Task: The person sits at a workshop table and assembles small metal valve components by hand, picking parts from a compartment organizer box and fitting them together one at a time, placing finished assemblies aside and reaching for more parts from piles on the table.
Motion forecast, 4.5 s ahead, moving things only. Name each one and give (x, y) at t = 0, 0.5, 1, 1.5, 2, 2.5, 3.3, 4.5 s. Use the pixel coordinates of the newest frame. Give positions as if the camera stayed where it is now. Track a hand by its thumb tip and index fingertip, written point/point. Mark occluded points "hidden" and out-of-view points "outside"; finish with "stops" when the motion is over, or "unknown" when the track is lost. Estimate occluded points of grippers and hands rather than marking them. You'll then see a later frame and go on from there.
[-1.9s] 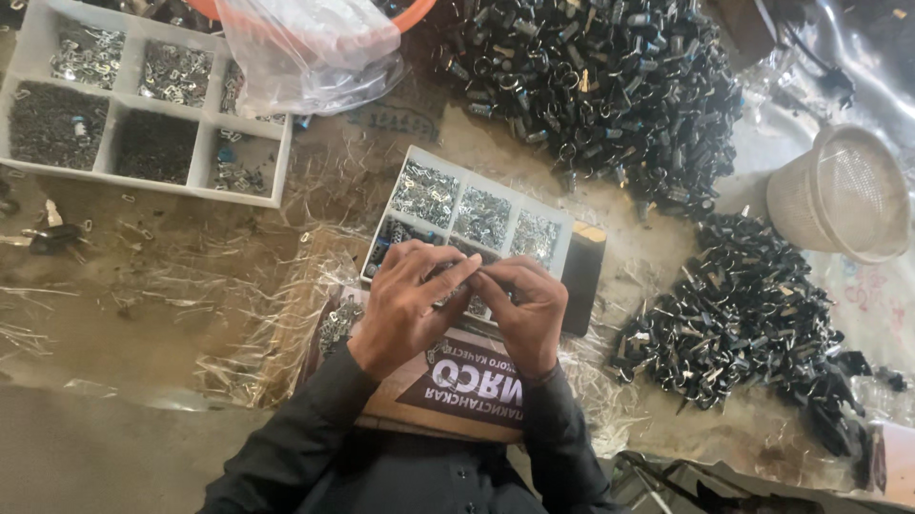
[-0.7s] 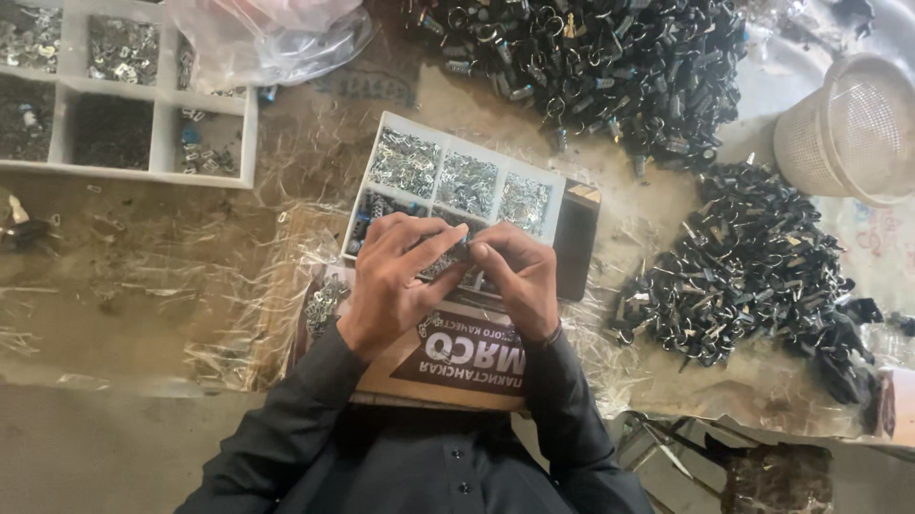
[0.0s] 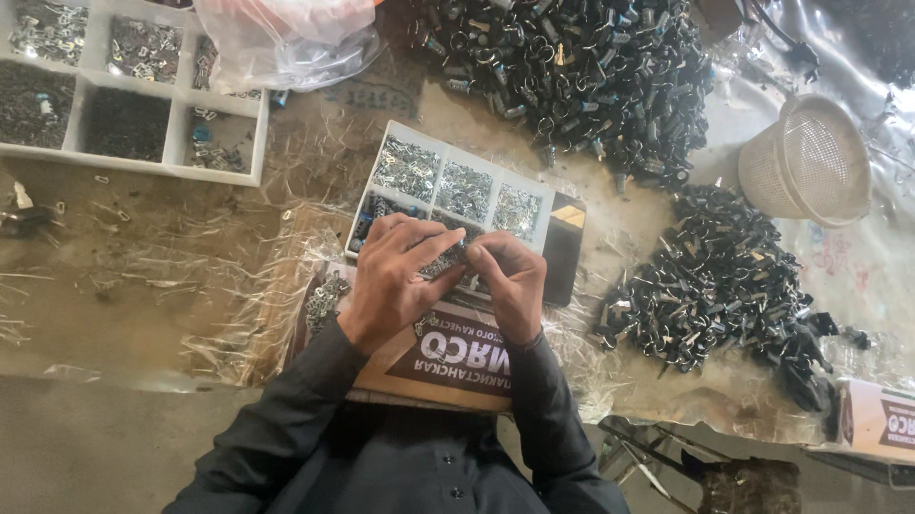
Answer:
small metal lock cylinder with blue end: (462, 250) (461, 261) (428, 262) (424, 252) (438, 271) (413, 254) (422, 278) (321, 397)
black-headed key with ring: hidden hidden hidden (611, 297) (604, 290) (613, 305) (638, 375) (570, 353)
left hand: (459, 267)/(459, 230) (462, 274)/(460, 240) (435, 274)/(427, 242) (427, 266)/(423, 236) (438, 285)/(438, 257) (418, 268)/(413, 245) (432, 289)/(415, 261) (341, 409)/(302, 384)
right hand: (473, 252)/(469, 254) (505, 396)/(521, 381) (641, 347)/(642, 338) (597, 291)/(611, 287) (586, 296)/(606, 284) (602, 293)/(606, 283) (644, 370)/(643, 357) (416, 513)/(416, 493)

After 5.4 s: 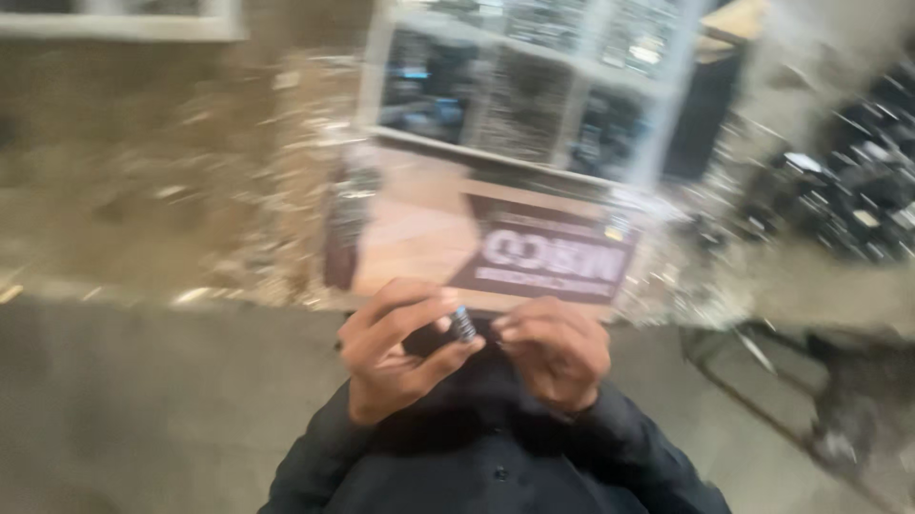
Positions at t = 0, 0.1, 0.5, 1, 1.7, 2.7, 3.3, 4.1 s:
small metal lock cylinder with blue end: (463, 324) (475, 338) (506, 347) (519, 343) (368, 318) (499, 341) (515, 338) (525, 337)
left hand: (470, 341)/(445, 301) (481, 357)/(461, 311) (507, 367)/(499, 321) (520, 360)/(522, 322) (393, 336)/(354, 298) (504, 362)/(498, 317) (513, 356)/(509, 311) (528, 353)/(527, 311)
right hand: (500, 336)/(500, 329) (501, 355)/(502, 345) (557, 323)/(563, 320) (527, 334)/(538, 329) (416, 301)/(416, 257) (544, 326)/(552, 320) (530, 338)/(532, 331) (539, 339)/(539, 334)

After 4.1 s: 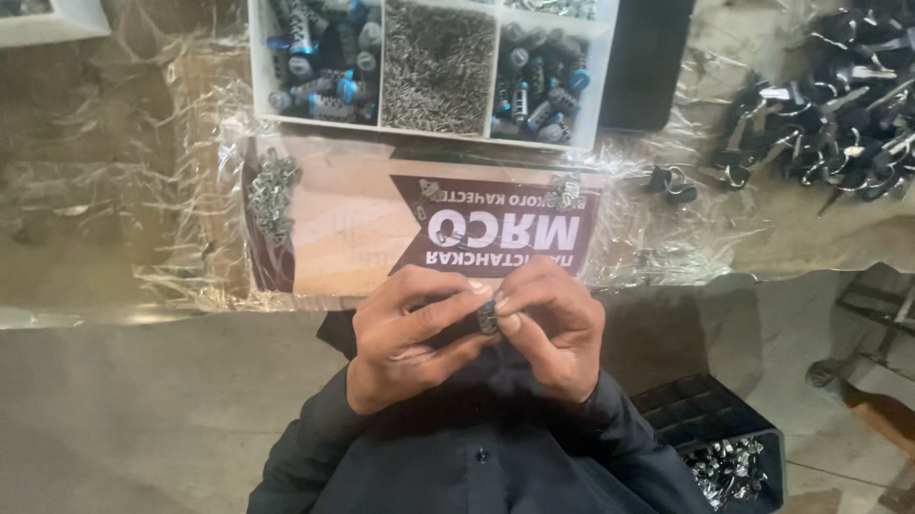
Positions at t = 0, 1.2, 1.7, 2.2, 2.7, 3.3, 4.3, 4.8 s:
small metal lock cylinder with blue end: (488, 314) (287, 300) (294, 306) (432, 324) (460, 325) (463, 332) (467, 327) (454, 325)
left hand: (493, 330)/(482, 288) (318, 310)/(257, 282) (325, 317)/(270, 293) (448, 337)/(423, 301) (465, 340)/(447, 302) (470, 347)/(460, 311) (469, 345)/(456, 302) (459, 348)/(446, 298)
right hand: (505, 314)/(504, 309) (368, 301)/(356, 263) (403, 293)/(392, 252) (488, 298)/(493, 295) (480, 319)/(489, 318) (476, 333)/(476, 307) (490, 341)/(495, 332) (489, 336)/(485, 330)

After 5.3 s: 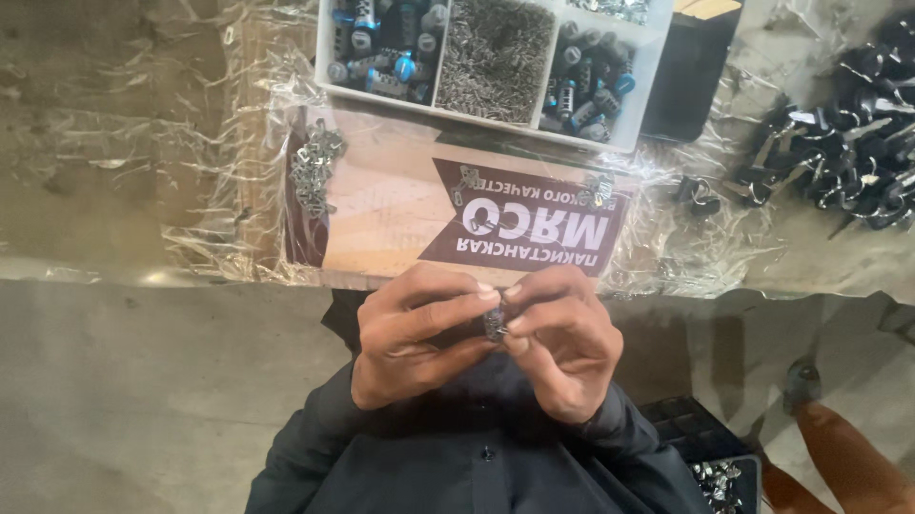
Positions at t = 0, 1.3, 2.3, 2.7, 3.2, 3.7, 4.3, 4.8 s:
left hand: (498, 339)/(490, 295) (507, 326)/(507, 284) (506, 331)/(505, 293) stops
right hand: (516, 330)/(521, 324) (527, 282)/(555, 241) (523, 314)/(529, 304) (515, 318)/(528, 311) (519, 306)/(518, 288) (521, 288)/(555, 242) (533, 319)/(545, 311) (529, 320)/(536, 295)

